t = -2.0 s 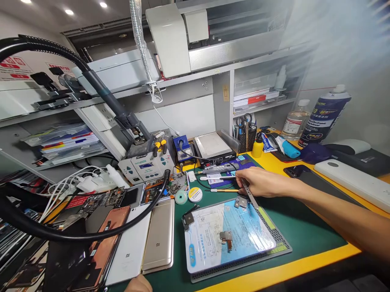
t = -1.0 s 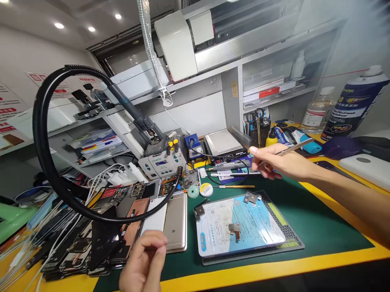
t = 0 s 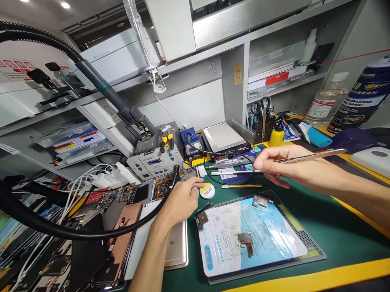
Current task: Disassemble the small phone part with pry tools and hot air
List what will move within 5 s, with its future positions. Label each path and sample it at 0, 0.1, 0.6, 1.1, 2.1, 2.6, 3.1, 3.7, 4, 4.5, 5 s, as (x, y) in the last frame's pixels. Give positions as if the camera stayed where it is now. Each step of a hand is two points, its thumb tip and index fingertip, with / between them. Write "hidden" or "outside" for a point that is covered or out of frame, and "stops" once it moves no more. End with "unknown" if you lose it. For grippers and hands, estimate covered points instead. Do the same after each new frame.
metal tweezers: (300, 159) (298, 160) (299, 161) (302, 161) (273, 180) (270, 184) (273, 184) (287, 157) (289, 164) (288, 163) (276, 173)
left hand: (196, 190)/(205, 181) (197, 190)/(206, 183) (193, 194)/(203, 185) (195, 199)/(207, 189) (194, 194)/(207, 186) (194, 194)/(206, 186) (195, 194)/(207, 187) (202, 184)/(200, 187) (203, 180)/(200, 191) (220, 167)/(248, 177) (220, 175)/(255, 188)
right hand: (255, 163)/(260, 172) (255, 165)/(260, 174) (255, 170)/(259, 175) (256, 171)/(259, 176) (261, 183)/(260, 184) (263, 184)/(261, 187) (264, 186)/(264, 188) (259, 155)/(254, 167) (265, 167)/(266, 171) (274, 167)/(263, 168) (266, 181)/(257, 177)

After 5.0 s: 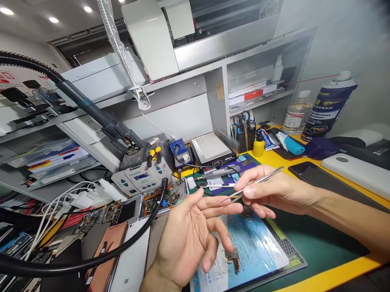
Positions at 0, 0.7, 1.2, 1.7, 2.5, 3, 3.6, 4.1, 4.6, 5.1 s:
left hand: (203, 190)/(234, 202) (203, 191)/(234, 202) (204, 193)/(235, 206) (197, 187)/(239, 193) (195, 190)/(239, 200) (196, 192)/(240, 203) (197, 194)/(238, 205) (197, 195)/(239, 210) (194, 192)/(240, 212) (194, 193)/(241, 213)
right hand: (244, 194)/(237, 190) (240, 189)/(235, 190) (241, 191)/(234, 191) (244, 186)/(239, 185) (244, 190)/(238, 188) (241, 191)/(235, 190) (242, 194)/(236, 193) (244, 192)/(237, 190) (247, 187)/(240, 187) (246, 192)/(239, 189)

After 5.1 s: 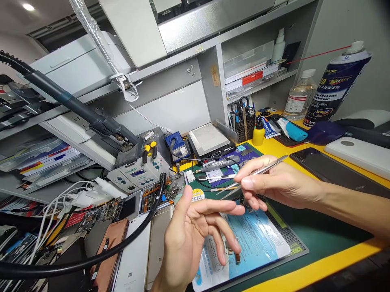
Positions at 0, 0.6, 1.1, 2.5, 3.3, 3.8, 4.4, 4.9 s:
metal tweezers: (253, 176) (254, 178) (256, 180) (265, 183) (265, 185) (262, 195) (259, 201) (264, 194)
left hand: (190, 188)/(240, 207) (189, 187)/(239, 207) (190, 188)/(239, 208) (192, 187)/(239, 211) (196, 188)/(243, 217) (203, 189)/(247, 229) (208, 190)/(250, 234) (206, 189)/(248, 229)
right hand: (245, 185)/(237, 182) (248, 188)/(239, 184) (250, 195)/(239, 190) (261, 198)/(256, 198) (263, 196)/(254, 200) (257, 202)/(253, 208) (253, 210)/(250, 209) (260, 210)/(255, 211)

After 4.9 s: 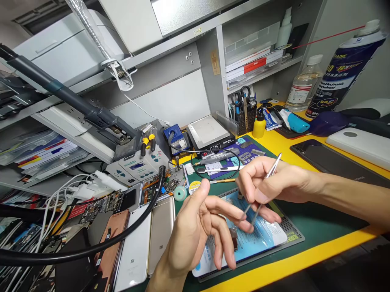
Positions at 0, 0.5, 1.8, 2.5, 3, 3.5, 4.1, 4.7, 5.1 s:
metal tweezers: (263, 185) (262, 176) (239, 164) (231, 156) (233, 157) (233, 157) (267, 187) (272, 193) (265, 187)
green desoldering wick spool: (180, 193) (180, 193) (180, 193) (180, 193) (180, 193) (176, 192) (199, 225) (212, 224) (214, 222)
left hand: (205, 181)/(246, 219) (215, 206)/(245, 211) (181, 173)/(218, 184) (164, 174)/(171, 195) (180, 193)/(177, 183) (182, 192)/(178, 194) (210, 231)/(212, 229) (221, 230)/(223, 237) (221, 228)/(225, 240)
right hand: (259, 201)/(254, 201) (260, 181)/(258, 185) (249, 158)/(240, 157) (245, 136)/(238, 148) (247, 136)/(244, 148) (244, 135)/(241, 149) (235, 192)/(264, 208) (257, 227)/(259, 220) (257, 216)/(251, 209)

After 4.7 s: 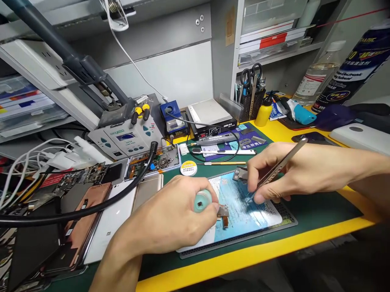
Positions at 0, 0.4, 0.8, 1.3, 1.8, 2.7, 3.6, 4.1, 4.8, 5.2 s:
metal tweezers: (277, 170) (270, 163) (250, 169) (249, 170) (246, 167) (290, 159) (309, 182) (311, 190) (296, 166) (270, 157)
green desoldering wick spool: (202, 202) (205, 200) (205, 200) (206, 199) (205, 200) (190, 183) (190, 184) (190, 184) (192, 184) (194, 185)
left hand: (213, 206)/(214, 214) (212, 205)/(215, 217) (211, 207)/(216, 216) (212, 207)/(217, 217) (214, 207)/(221, 219) (218, 184)/(212, 193) (222, 192)/(214, 199) (222, 192)/(213, 197) (231, 194)/(216, 195) (232, 199)/(218, 196)
right hand: (255, 203)/(256, 199) (256, 193)/(249, 187) (234, 192)/(233, 191) (233, 193)/(235, 196) (232, 189)/(234, 192) (249, 188)/(239, 175) (256, 203)/(241, 196) (259, 205)/(242, 200) (251, 192)/(247, 187) (250, 178)/(246, 180)

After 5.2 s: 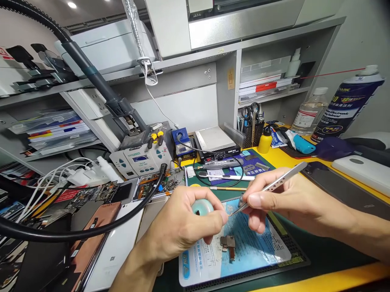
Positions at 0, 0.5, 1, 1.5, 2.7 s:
metal tweezers: (268, 188) (260, 191) (260, 192) (263, 193) (283, 182)
green desoldering wick spool: (202, 210) (204, 214) (205, 215) (205, 217) (196, 199)
left hand: (237, 226)/(224, 222) (234, 224)/(224, 226) (236, 226)/(227, 231) (235, 228)/(229, 233) (219, 188)/(219, 195)
right hand: (252, 206)/(249, 207) (246, 200)/(250, 206) (249, 203)/(253, 209) (252, 204)/(254, 210) (305, 229)/(238, 163)

